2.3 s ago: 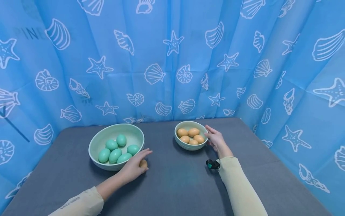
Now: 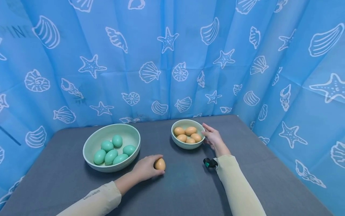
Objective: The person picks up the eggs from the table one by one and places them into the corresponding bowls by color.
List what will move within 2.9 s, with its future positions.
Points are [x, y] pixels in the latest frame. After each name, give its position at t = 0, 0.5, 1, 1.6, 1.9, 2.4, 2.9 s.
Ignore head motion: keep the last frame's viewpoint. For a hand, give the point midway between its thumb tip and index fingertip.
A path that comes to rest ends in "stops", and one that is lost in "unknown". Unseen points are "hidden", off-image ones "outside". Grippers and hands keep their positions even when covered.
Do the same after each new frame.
brown egg: [160, 164] [165, 156] [170, 148] [181, 136] [185, 133] [188, 134] hidden
left hand: [168, 165] [172, 154] [178, 146] [188, 135] [191, 131] [193, 132] unknown

